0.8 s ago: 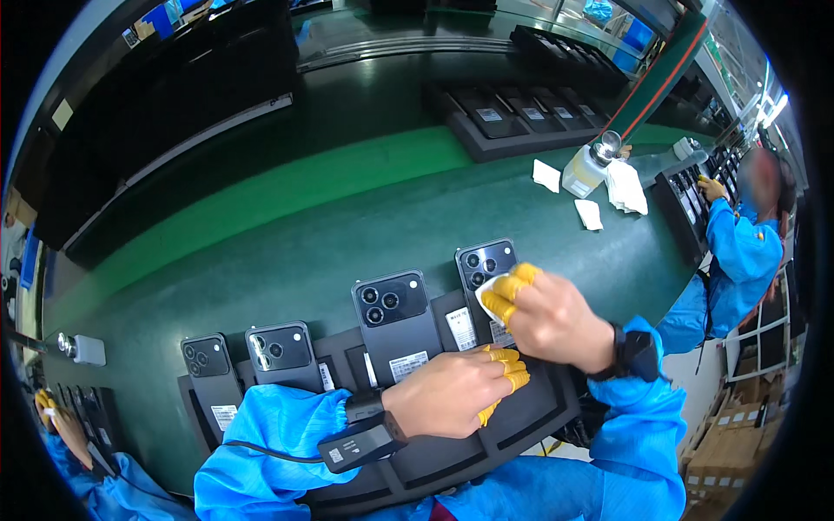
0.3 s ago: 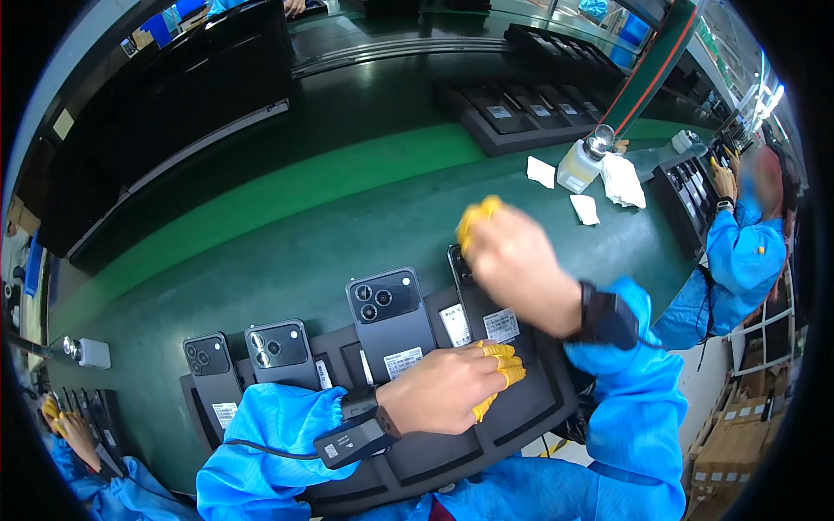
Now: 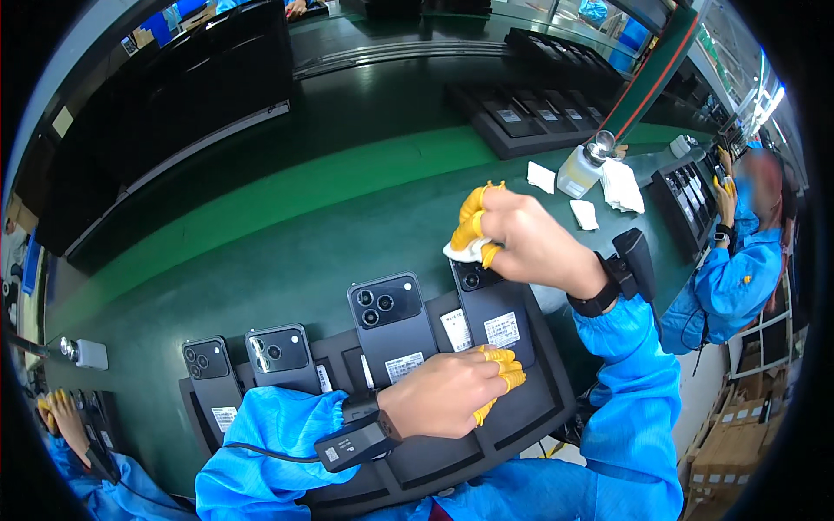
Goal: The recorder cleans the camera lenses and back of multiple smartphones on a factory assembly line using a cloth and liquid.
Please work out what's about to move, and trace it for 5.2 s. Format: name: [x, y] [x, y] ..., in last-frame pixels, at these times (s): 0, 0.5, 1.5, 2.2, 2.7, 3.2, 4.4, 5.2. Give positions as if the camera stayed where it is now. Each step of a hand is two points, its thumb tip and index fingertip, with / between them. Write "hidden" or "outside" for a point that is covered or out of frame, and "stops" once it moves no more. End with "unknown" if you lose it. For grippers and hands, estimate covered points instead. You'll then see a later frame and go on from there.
crumpled white wiping cloth: [464, 251] [521, 248] [515, 248] [512, 247] [494, 303] [584, 250] [540, 222] [540, 222]
folded white wiping cloth: [585, 215] [585, 215] [585, 215] [585, 215] [585, 215] [585, 215] [605, 196] [552, 222]
left hand: [478, 401]/[516, 375] [480, 398]/[515, 375] [481, 399]/[505, 378] [475, 402]/[502, 380] [473, 403]/[502, 379] [478, 394]/[510, 372] [481, 392]/[514, 376] [481, 399]/[493, 385]
right hand: [486, 246]/[466, 239] [531, 248]/[525, 241] [528, 250]/[528, 242] [525, 254]/[516, 241] [510, 310]/[496, 292] [593, 258]/[589, 248] [630, 194]/[612, 179] [603, 166]/[599, 157]

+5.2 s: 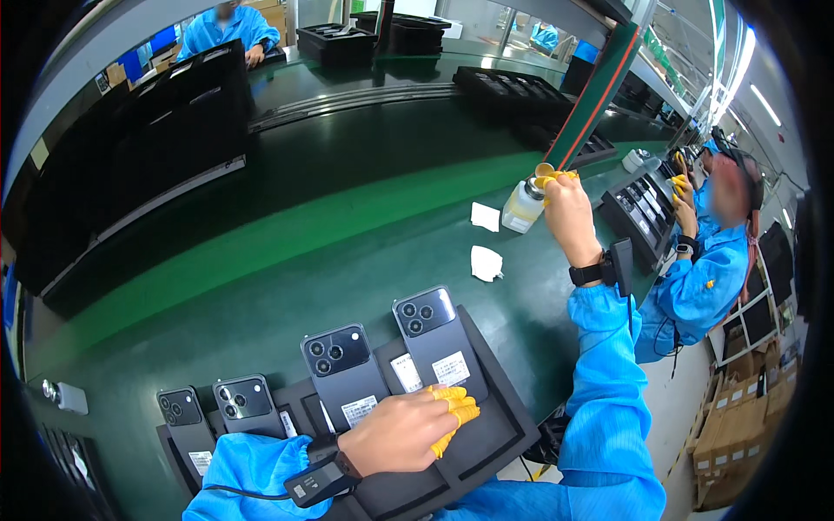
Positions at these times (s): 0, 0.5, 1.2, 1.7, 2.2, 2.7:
folded white wiping cloth: [498, 260] [431, 298] [421, 297] [417, 296] [407, 301] [431, 321]
left hand: [444, 435]/[454, 420] [446, 435]/[475, 412] stops
right hand: [549, 197]/[545, 189] [457, 309]/[440, 291] [448, 336]/[435, 313] [443, 334]/[426, 310] [437, 339]/[416, 314] [465, 342]/[450, 318]

